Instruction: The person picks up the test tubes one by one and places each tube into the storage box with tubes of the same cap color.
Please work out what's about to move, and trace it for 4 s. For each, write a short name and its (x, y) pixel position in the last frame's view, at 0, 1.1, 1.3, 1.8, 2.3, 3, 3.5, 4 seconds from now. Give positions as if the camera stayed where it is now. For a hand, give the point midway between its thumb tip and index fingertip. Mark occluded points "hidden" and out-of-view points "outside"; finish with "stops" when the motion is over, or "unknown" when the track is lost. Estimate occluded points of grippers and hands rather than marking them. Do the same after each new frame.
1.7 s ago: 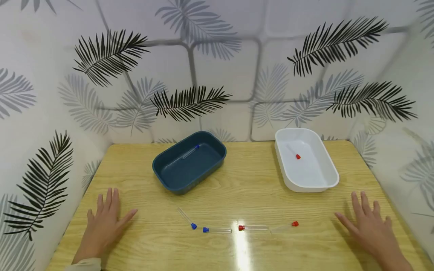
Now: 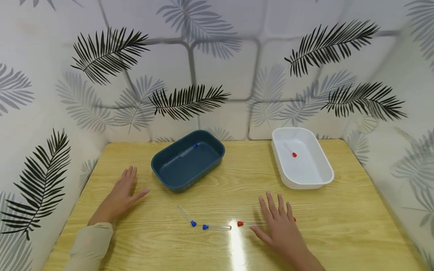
dark blue storage box: (188, 160) (188, 160) (188, 160) (189, 160) (191, 160) (192, 161) (194, 164) (196, 166)
right hand: (254, 206) (216, 180) (207, 178) (193, 181) (192, 182) (199, 180) (204, 180) (210, 180)

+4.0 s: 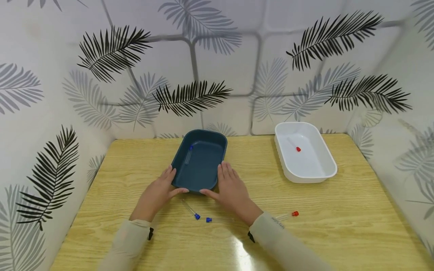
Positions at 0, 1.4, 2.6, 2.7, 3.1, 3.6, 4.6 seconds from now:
dark blue storage box: (199, 161) (209, 165) stops
left hand: (185, 177) (195, 184) (211, 179) (219, 177) (259, 174) (293, 172) (289, 164)
right hand: (213, 175) (229, 170) (242, 163) (251, 159) (297, 151) (322, 151) (312, 148)

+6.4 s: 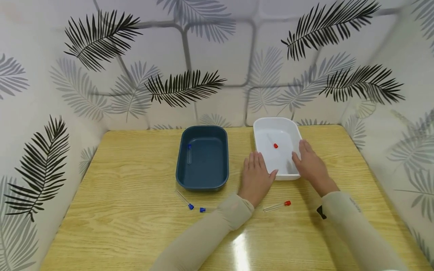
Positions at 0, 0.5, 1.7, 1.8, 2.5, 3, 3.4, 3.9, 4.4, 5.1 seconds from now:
white storage box: (279, 148) (272, 151) (260, 155) stops
right hand: (292, 146) (286, 149) (274, 152) (274, 151) (286, 177) (275, 200) (272, 201) (270, 199) (270, 199) (277, 196)

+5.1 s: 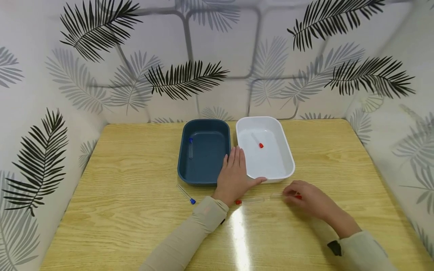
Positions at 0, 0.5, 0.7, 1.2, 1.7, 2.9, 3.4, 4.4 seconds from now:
red-capped test tube: (285, 196) (292, 185) (295, 178) (291, 159) (276, 139) (251, 137) (244, 140) (241, 142)
right hand: (280, 192) (286, 181) (288, 174) (284, 158) (271, 137) (248, 136) (242, 137) (239, 140)

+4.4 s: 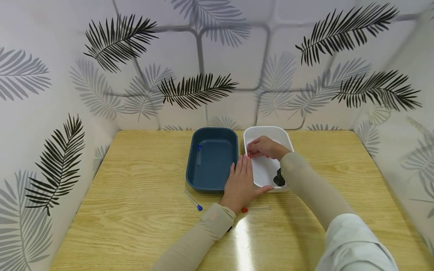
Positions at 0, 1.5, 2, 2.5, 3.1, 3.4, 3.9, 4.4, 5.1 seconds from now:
red-capped test tube: (256, 209) (256, 209) (256, 209) (256, 209) (256, 209) (256, 209) (256, 212) (255, 217) (258, 223)
right hand: (246, 147) (265, 144) (279, 151) (293, 175) (279, 202) (269, 203) (258, 207) (253, 211) (257, 218)

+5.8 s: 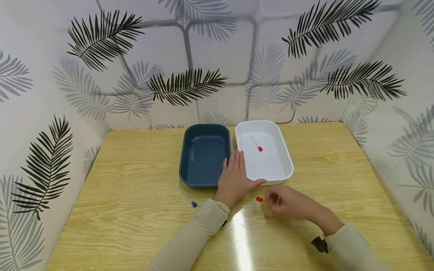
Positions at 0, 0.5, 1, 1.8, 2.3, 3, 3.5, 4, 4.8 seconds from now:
red-capped test tube: (269, 202) (285, 180) (285, 164) (276, 152) (261, 155) (253, 162) (249, 166) stops
right hand: (266, 198) (278, 179) (279, 163) (270, 151) (258, 154) (250, 160) (247, 165) (247, 165) (249, 160)

